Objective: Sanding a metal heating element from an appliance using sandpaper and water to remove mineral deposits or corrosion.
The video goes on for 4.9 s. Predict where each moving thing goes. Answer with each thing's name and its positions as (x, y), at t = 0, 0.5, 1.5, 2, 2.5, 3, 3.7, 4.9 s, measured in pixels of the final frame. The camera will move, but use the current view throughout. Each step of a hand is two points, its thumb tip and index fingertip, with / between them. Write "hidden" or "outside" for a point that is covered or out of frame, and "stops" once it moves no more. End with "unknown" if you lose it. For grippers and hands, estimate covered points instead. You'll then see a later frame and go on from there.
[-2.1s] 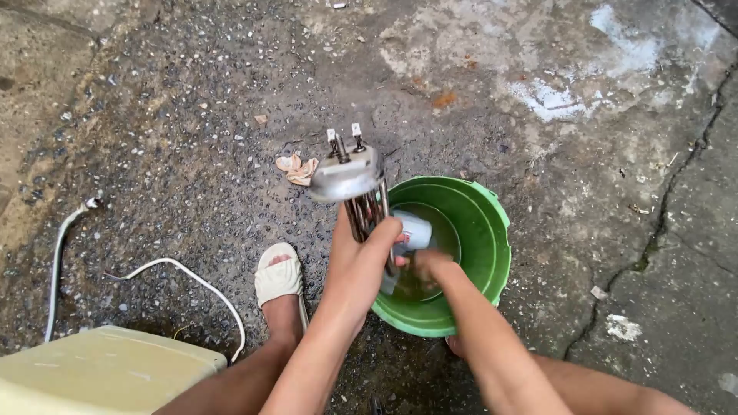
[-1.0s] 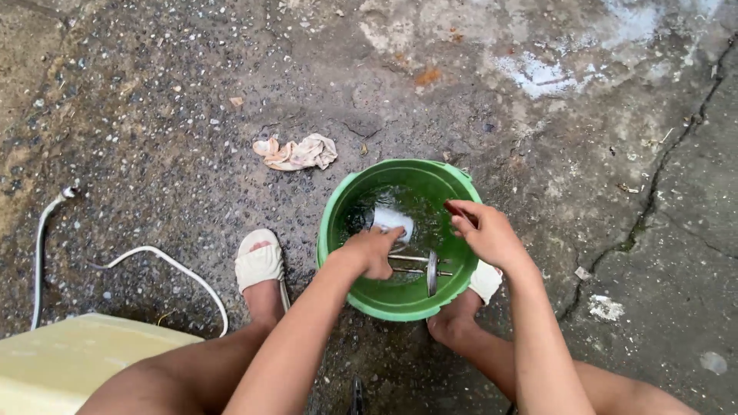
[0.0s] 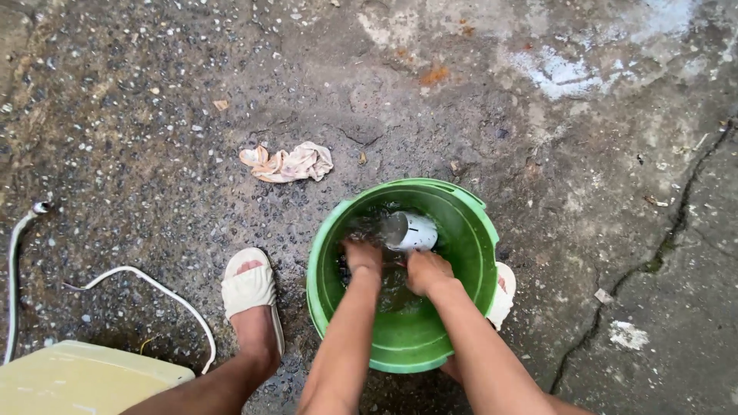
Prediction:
metal heating element: (392, 267) (395, 276) (443, 287) (473, 376) (523, 398) outside outside outside
rolled red-brown sandpaper: hidden hidden (588, 295) (626, 377) (609, 373) outside outside (523, 396)
left hand: (371, 259)/(368, 252) (381, 249)/(369, 247) (407, 330)/(384, 218) outside/(477, 367) outside outside outside/(508, 413) outside/(427, 297)
right hand: (412, 277)/(416, 261) (416, 286)/(419, 280) (586, 293)/(586, 275) (615, 350)/(632, 340) (580, 340)/(612, 307) (571, 408)/(583, 353) (585, 386)/(546, 378) (571, 392)/(518, 321)

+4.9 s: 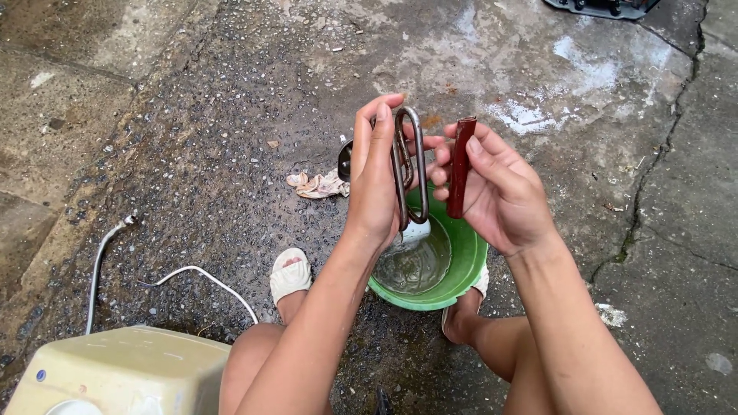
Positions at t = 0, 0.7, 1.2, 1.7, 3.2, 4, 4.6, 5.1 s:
metal heating element: (404, 165) (406, 167) (406, 168) (406, 172) (405, 173) (403, 168) (396, 150) (415, 179)
rolled red-brown sandpaper: (460, 168) (467, 156) (471, 150) (474, 152) (469, 165) (436, 180) (430, 168) (424, 149)
left hand: (380, 110)/(403, 100) (382, 116)/(403, 106) (382, 116)/(401, 106) (384, 118)/(402, 108) (386, 120)/(408, 111) (376, 116)/(404, 120) (402, 123)/(409, 130) (398, 128)/(408, 134)
right hand: (475, 144)/(449, 125) (487, 134)/(440, 117) (484, 137)/(461, 109) (490, 149)/(455, 96) (483, 142)/(441, 126) (427, 174)/(415, 163) (422, 163)/(411, 180) (430, 140)/(422, 183)

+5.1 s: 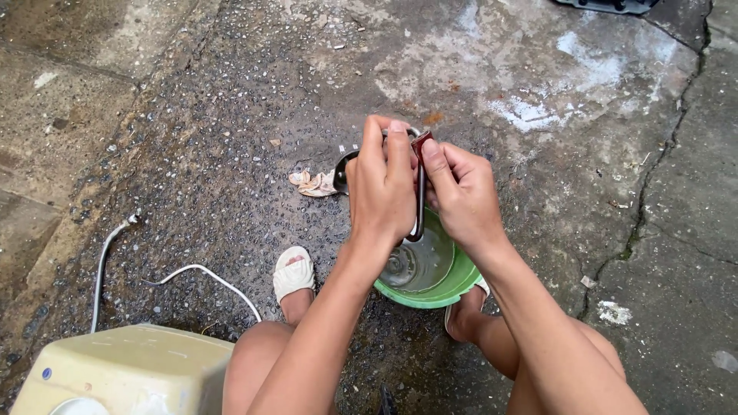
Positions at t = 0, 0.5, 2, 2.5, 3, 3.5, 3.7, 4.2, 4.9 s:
metal heating element: (415, 179) (421, 192) (371, 154) (372, 139) (361, 135) (385, 130) (391, 124) (392, 125) (385, 101)
rolled red-brown sandpaper: (424, 148) (434, 154) (452, 157) (442, 145) (435, 146) (456, 177) (463, 188) (463, 187) (466, 178)
left hand: (397, 127)/(407, 133) (407, 134)/(427, 140) (422, 136)/(421, 134) (413, 134)/(414, 136) (414, 141)/(410, 138) (426, 154)/(430, 149) (426, 162)/(434, 156) (430, 175)/(434, 159) (466, 194)/(442, 139)
right hand: (430, 139)/(422, 182) (442, 150)/(417, 189) (440, 142)/(417, 163) (441, 142)/(419, 164) (442, 142)/(423, 179) (463, 128)/(437, 177) (468, 140)/(432, 177) (477, 157)/(434, 176) (472, 149)/(446, 175)

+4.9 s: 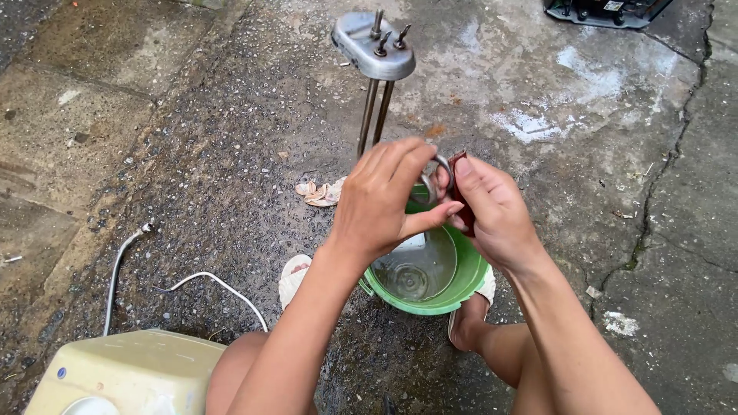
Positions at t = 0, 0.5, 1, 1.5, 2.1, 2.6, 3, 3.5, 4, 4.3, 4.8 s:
metal heating element: (378, 115) (356, 134) (400, 131) (399, 141) (405, 145) (446, 167) (453, 176) (447, 172) (447, 175) (437, 179) (436, 161)
rolled red-brown sandpaper: (459, 187) (414, 180) (406, 182) (413, 187) (414, 194) hidden hidden hidden hidden hidden hidden
left hand: (456, 200)/(432, 149) (384, 131)/(375, 141) (380, 130)/(360, 115) (387, 143)/(373, 128) (385, 148)/(373, 122) (402, 133)/(421, 131) (403, 142)/(427, 152) (405, 137)/(420, 156) (401, 146)/(418, 164) (389, 143)/(413, 159) (394, 146)/(415, 162)
right hand: (463, 159)/(440, 184) (415, 181)/(398, 200) (409, 190)/(388, 185) (415, 191)/(390, 185) (412, 199)/(396, 190) (420, 159)/(404, 131) (428, 156)/(414, 193) (415, 150)/(405, 189) (413, 160)/(399, 173) (405, 184)/(388, 165) (432, 152)/(431, 195)

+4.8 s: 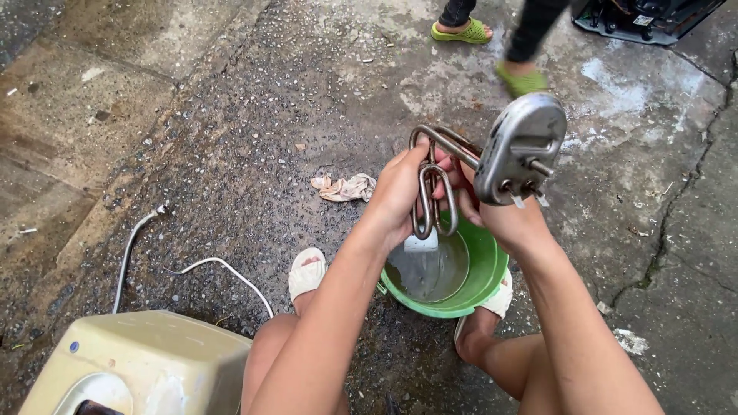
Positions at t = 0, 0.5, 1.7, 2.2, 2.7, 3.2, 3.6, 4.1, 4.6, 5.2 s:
metal heating element: (461, 159) (478, 172) (472, 162) (468, 168) (469, 158) (474, 154) (474, 155) (477, 150) (480, 157) (476, 159)
rolled red-brown sandpaper: hidden (452, 183) (438, 173) (433, 181) (439, 174) (446, 166) (440, 171) (438, 165) hidden hidden
left hand: (420, 141)/(440, 159) (428, 150)/(449, 159) (419, 144)/(442, 142) (419, 149)/(440, 143) (401, 134)/(420, 115) (411, 131)/(417, 113) (409, 142)/(417, 126) (419, 133)/(427, 125) (418, 127)/(436, 125) (410, 127)/(433, 124)
right hand: (460, 150)/(455, 193) (452, 184)/(435, 174) (444, 169)/(427, 174) (431, 175)/(421, 171) (467, 155)/(448, 179) (448, 169)/(433, 169) (440, 167)/(430, 181) (442, 160)/(439, 199) (439, 168)/(434, 206) (439, 161)/(429, 200)

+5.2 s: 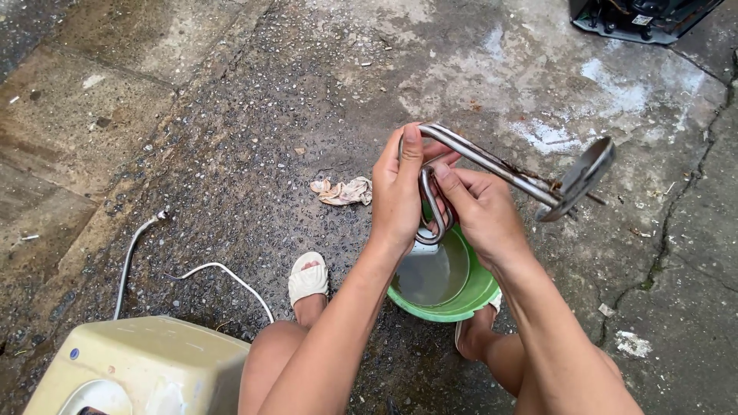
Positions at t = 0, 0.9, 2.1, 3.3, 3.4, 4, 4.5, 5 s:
metal heating element: (475, 161) (465, 161) (439, 140) (446, 182) (444, 182) (450, 191) (441, 192) (433, 189)
rolled red-brown sandpaper: hidden hidden (453, 177) (462, 186) (462, 184) (472, 176) (458, 171) (447, 186)
left hand: (409, 130)/(432, 126) (393, 124)/(409, 131) (390, 134)/(411, 149) (441, 150)/(416, 138) (451, 155)/(423, 154) (420, 175)/(415, 173) (418, 181)/(413, 172) (415, 187)/(408, 174)
right hand: (438, 163)/(429, 202) (429, 171)/(417, 175) (442, 172)/(427, 165) (462, 176)/(449, 193) (465, 182)/(453, 188) (479, 152)/(471, 160) (459, 156)/(449, 162) (440, 182)/(435, 166)

